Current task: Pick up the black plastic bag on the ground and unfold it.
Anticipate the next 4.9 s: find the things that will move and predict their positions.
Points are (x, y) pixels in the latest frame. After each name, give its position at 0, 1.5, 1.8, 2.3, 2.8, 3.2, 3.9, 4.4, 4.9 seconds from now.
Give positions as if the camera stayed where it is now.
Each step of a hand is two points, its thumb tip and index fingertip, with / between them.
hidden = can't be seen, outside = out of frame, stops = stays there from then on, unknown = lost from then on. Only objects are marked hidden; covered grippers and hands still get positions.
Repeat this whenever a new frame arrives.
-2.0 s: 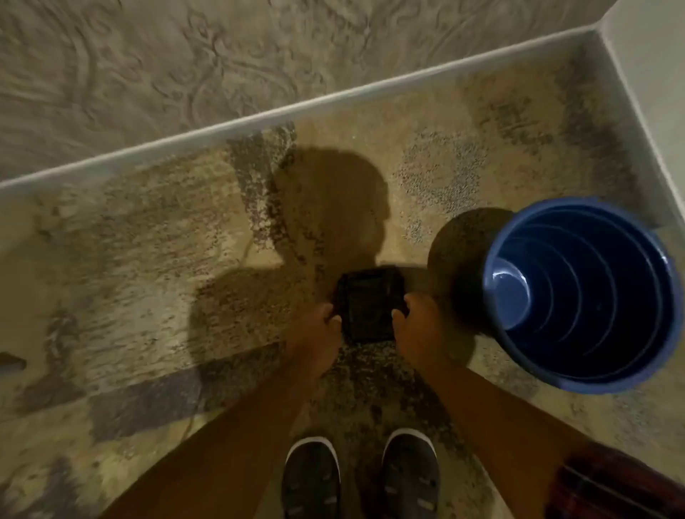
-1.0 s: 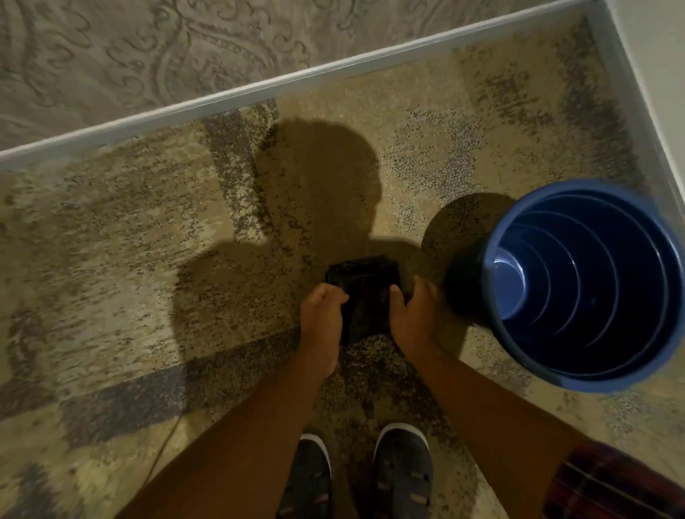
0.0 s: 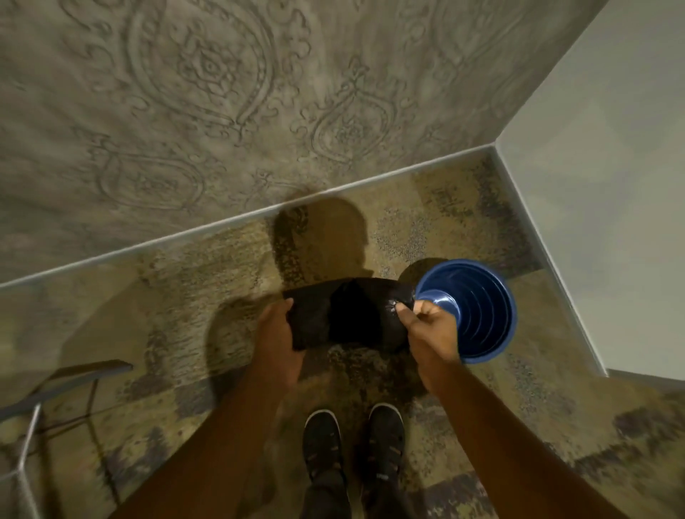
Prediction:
black plastic bag: (349, 314) (430, 260) (444, 265) (417, 287) (418, 316) (414, 289) (401, 301) (404, 284) (404, 301)
left hand: (292, 304)/(297, 303) (481, 310)/(458, 247) (419, 260)/(447, 257) (351, 233)/(373, 226) (397, 248)/(424, 251) (390, 237)/(420, 241) (328, 283)/(345, 275) (360, 268)/(393, 260) (367, 256)/(385, 245)
right hand: (397, 308)/(401, 322) (443, 243)/(446, 249) (452, 229)/(458, 244) (472, 249)/(472, 262) (437, 255)/(463, 201) (416, 249)/(415, 251) (470, 247)/(453, 254) (426, 297)/(466, 211) (432, 243)/(414, 259)

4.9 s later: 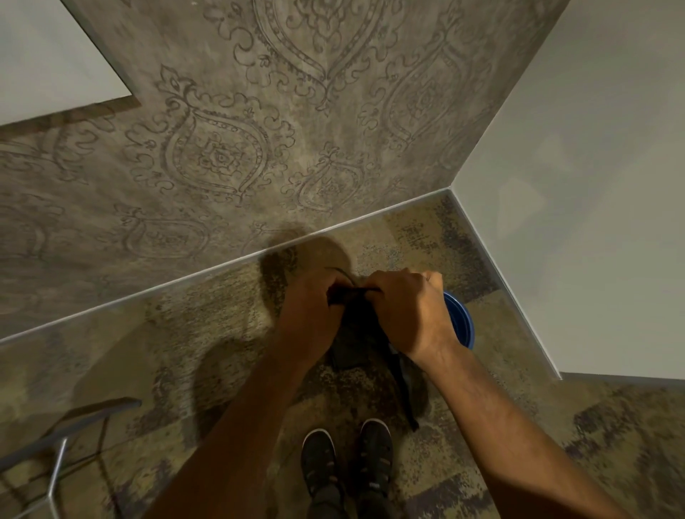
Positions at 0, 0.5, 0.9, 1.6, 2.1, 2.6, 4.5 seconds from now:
black plastic bag: (362, 321) (361, 334) (364, 342) (367, 350) (364, 347) (366, 373) (355, 328)
left hand: (338, 295)/(349, 287) (313, 325)/(325, 324) (348, 289)/(346, 309) (316, 311)/(327, 313) (320, 288)/(330, 280) (359, 315)/(350, 292) (333, 241)/(352, 226)
right hand: (375, 285)/(367, 295) (416, 278)/(408, 284) (393, 303)/(420, 261) (425, 287)/(412, 285) (403, 305)/(424, 263) (389, 298)/(372, 295) (333, 364)/(335, 322)

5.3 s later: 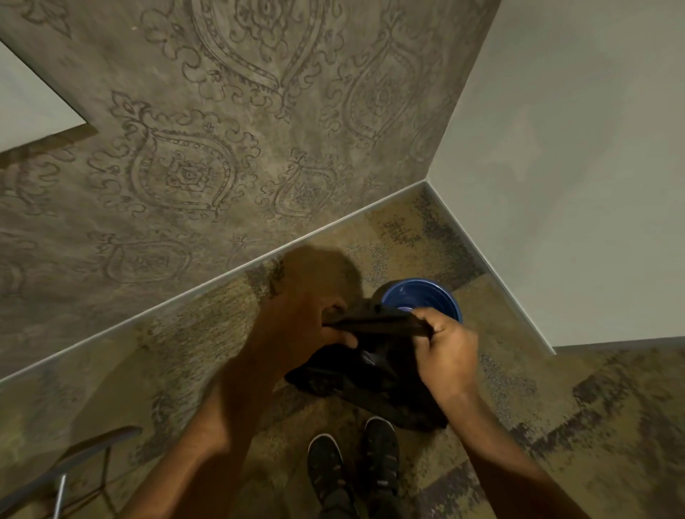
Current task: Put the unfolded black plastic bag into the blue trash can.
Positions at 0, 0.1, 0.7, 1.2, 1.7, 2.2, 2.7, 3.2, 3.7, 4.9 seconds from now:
black plastic bag: (375, 362) (376, 362) (423, 358) (468, 327) (489, 289) (463, 307) (433, 310) (417, 302) (415, 313) (422, 318)
left hand: (357, 335)/(348, 309) (335, 332)/(332, 317) (347, 324)/(352, 316) (383, 311)/(394, 299) (399, 279)/(404, 273) (388, 310)/(389, 303) (376, 299)/(380, 299) (366, 284)/(365, 292) (368, 303)/(371, 313) (374, 332)/(382, 329)
right hand: (418, 322)/(404, 315) (433, 327)/(418, 310) (535, 335)/(533, 308) (557, 304)/(555, 290) (566, 268)/(569, 259) (530, 305)/(529, 300) (490, 279)/(482, 279) (458, 266)/(462, 275) (459, 301)/(464, 309) (474, 323)/(467, 325)

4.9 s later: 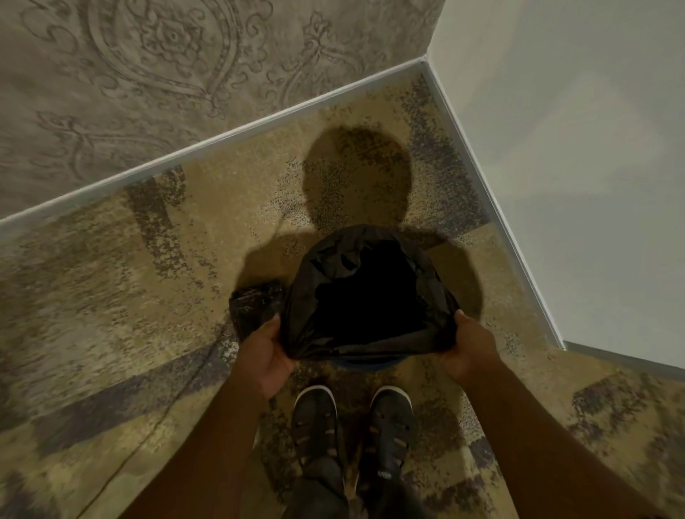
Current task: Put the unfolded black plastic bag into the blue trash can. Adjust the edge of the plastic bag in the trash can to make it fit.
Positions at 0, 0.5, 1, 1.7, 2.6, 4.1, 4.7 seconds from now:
left hand: (282, 316)/(300, 309) (296, 359)/(301, 350) (296, 353)/(301, 348) (300, 288)/(301, 289) (286, 310)/(309, 320) (331, 226)/(336, 245) (295, 234)/(299, 235)
right hand: (454, 313)/(441, 312) (444, 325)/(431, 327) (433, 328)/(422, 327) (447, 279)/(437, 293) (439, 328)/(413, 328) (388, 217)/(381, 228) (399, 243)/(392, 244)

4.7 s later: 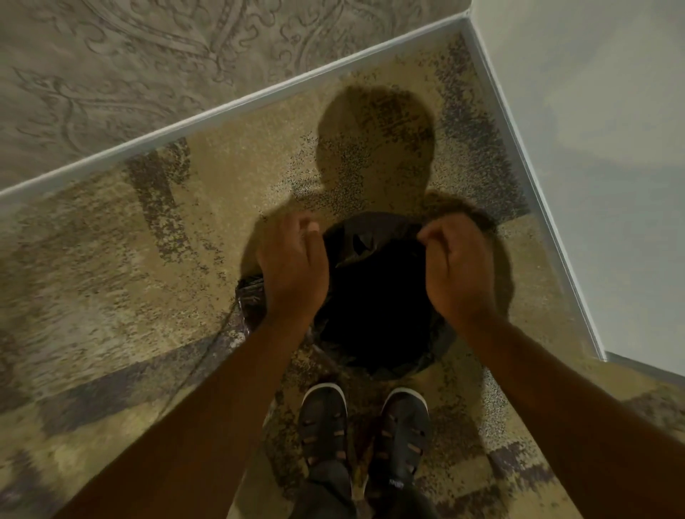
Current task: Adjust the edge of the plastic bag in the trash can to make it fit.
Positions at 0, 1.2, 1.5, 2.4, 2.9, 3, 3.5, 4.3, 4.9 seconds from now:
black plastic bag: (379, 295) (382, 288) (383, 288) (385, 288) (385, 297) (385, 297) (384, 297) (408, 229) (446, 103)
blue trash can: (379, 299) (379, 299) (379, 299) (379, 299) (379, 299) (379, 299) (383, 300) (407, 233) (444, 110)
left hand: (309, 222)/(313, 224) (369, 328)/(363, 286) (371, 326)/(368, 286) (367, 333)/(367, 292) (343, 286)/(346, 274) (308, 282)/(303, 267) (304, 308)/(302, 297) (323, 234)/(320, 229) (374, 127)/(374, 113)
right hand: (433, 238)/(424, 238) (378, 325)/(381, 284) (385, 316)/(386, 298) (388, 333)/(384, 301) (437, 287)/(431, 267) (479, 287)/(478, 266) (463, 328)/(455, 324) (487, 271)/(480, 279) (519, 137)/(510, 141)

